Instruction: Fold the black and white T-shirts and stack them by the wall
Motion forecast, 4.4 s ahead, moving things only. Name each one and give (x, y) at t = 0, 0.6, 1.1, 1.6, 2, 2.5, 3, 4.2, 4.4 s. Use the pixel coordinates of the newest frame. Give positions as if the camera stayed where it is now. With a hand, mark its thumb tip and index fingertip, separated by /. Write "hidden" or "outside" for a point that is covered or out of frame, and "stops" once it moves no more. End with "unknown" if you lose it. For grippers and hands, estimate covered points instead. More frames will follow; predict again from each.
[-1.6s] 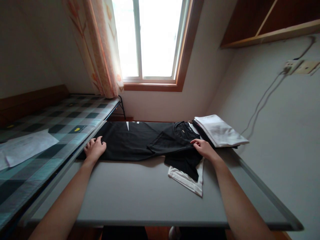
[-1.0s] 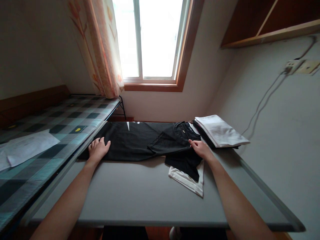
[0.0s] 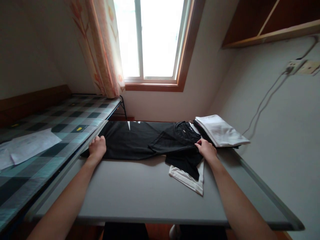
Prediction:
black T-shirt with white Nike logo: (146, 140) (146, 147) (146, 150) stops
plain black T-shirt: (185, 163) (188, 176) (191, 183) (187, 180) stops
white T-shirt: (191, 183) (194, 199) (196, 209) (182, 195) stops
left hand: (101, 141)/(103, 141) (96, 150)/(98, 150) (97, 151)/(96, 151) (130, 139)/(131, 134) stops
right hand: (196, 144)/(197, 145) (201, 154)/(203, 156) (204, 159)/(205, 160) (192, 140)/(192, 142) (188, 128)/(186, 127) (180, 124)/(181, 123) (180, 121)/(180, 122) (175, 125)/(175, 121) (175, 119)/(175, 114)

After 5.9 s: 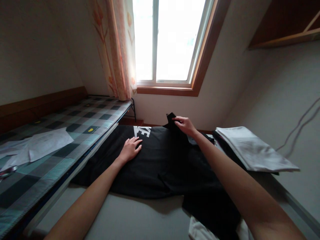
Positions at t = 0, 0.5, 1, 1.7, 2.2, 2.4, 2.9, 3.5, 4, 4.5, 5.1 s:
left hand: (141, 146)/(142, 141) (141, 146)/(142, 141) (141, 145)/(142, 141) (141, 145)/(142, 141) (141, 146)/(142, 141) (141, 146)/(142, 141) (141, 146)/(142, 141) (153, 135)/(152, 135) (171, 132)/(170, 128) (171, 130)/(170, 127) (169, 129)/(170, 127)
right hand: (174, 122)/(171, 120) (176, 147)/(173, 141) (187, 146)/(180, 137) (197, 131)/(194, 131) (189, 137)/(189, 133) (192, 137)/(191, 132) (192, 135)/(189, 134) (194, 136)/(190, 133) (195, 136)/(192, 134) (197, 133)/(193, 130) (204, 129)/(201, 128)

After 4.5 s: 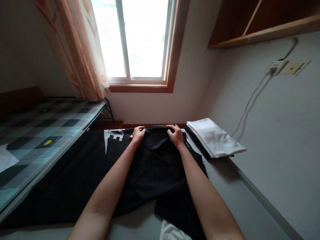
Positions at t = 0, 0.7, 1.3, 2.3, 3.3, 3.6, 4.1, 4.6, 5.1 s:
left hand: (145, 129)/(145, 127) (143, 129)/(144, 126) (147, 127)/(145, 123) (154, 136)/(151, 130) (119, 147)/(118, 139) (115, 160)/(114, 149) (115, 162)/(115, 151) (115, 162)/(115, 151) (79, 193)/(87, 177)
right hand: (169, 130)/(165, 127) (174, 125)/(173, 124) (171, 125)/(172, 120) (158, 136)/(163, 130) (158, 137)/(161, 132) (160, 136)/(161, 133) (162, 157)/(160, 156) (181, 192)/(176, 184) (192, 184)/(185, 183)

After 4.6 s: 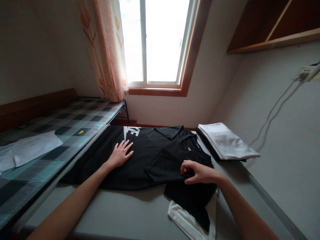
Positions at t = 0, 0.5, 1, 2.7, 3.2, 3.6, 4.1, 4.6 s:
black T-shirt with white Nike logo: (143, 157) (143, 157) (143, 157) (143, 145) stops
left hand: (133, 152)/(133, 143) (107, 170)/(112, 159) (75, 186)/(82, 176) unknown
right hand: (188, 182)/(184, 176) (199, 179)/(193, 176) (197, 175)/(191, 172) (189, 152)/(188, 150) (190, 150)/(190, 147) (190, 149)/(190, 146) (191, 149)/(190, 146) (174, 158)/(174, 148)

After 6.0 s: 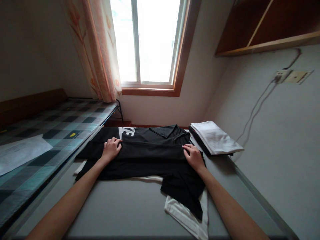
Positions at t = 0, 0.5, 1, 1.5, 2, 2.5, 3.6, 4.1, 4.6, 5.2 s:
left hand: (120, 144)/(121, 143) (107, 142)/(106, 139) (102, 143)/(106, 142) (104, 143)/(105, 142) (104, 143)/(105, 142) (103, 143)/(104, 142) (126, 149)/(128, 146) stops
right hand: (185, 150)/(181, 148) (184, 151)/(182, 148) (184, 151)/(181, 149) (184, 151)/(181, 149) (184, 152)/(181, 149) (183, 152)/(181, 149) (175, 131)/(174, 130) (173, 126)/(176, 122) (173, 123)/(171, 122) (174, 134)/(171, 134)

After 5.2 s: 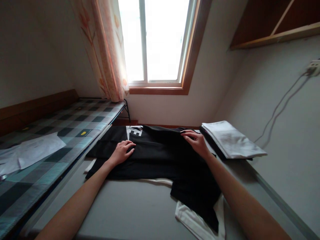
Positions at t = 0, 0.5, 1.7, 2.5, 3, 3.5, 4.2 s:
left hand: (134, 149)/(136, 146) (138, 141)/(139, 138) (144, 124)/(144, 127) (126, 122)/(128, 119) (116, 128)/(117, 127) (103, 138)/(105, 137) (96, 137)/(97, 136)
right hand: (184, 135)/(180, 135) (184, 142)/(180, 138) (186, 145)/(181, 137) (191, 142)/(186, 135) (194, 140)/(189, 137) (193, 138)/(194, 138) (193, 140)/(195, 136)

